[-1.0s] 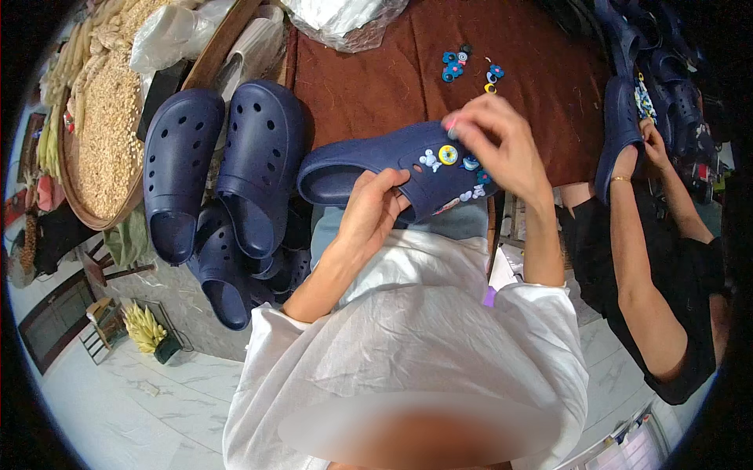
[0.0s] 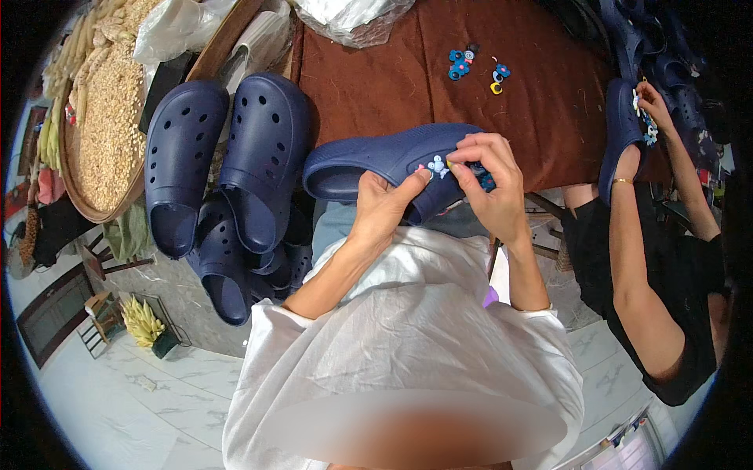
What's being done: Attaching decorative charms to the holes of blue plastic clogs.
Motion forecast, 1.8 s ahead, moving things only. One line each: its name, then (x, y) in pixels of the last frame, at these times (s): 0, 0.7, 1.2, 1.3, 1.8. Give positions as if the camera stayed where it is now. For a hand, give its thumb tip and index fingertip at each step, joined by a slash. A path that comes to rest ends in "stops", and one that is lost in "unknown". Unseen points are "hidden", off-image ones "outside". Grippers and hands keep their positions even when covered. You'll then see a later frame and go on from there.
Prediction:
navy clog with charms: (400, 164) (400, 162) (399, 161) (402, 162) (416, 119)
left hand: (427, 171)/(426, 162) (416, 171)/(422, 167) (439, 174)/(430, 151) (437, 172)/(428, 153) (394, 129)/(395, 118)
right hand: (455, 169)/(455, 160) (436, 166)/(436, 157) (479, 137)/(476, 134) (479, 138)/(474, 134) (506, 171)/(516, 161)

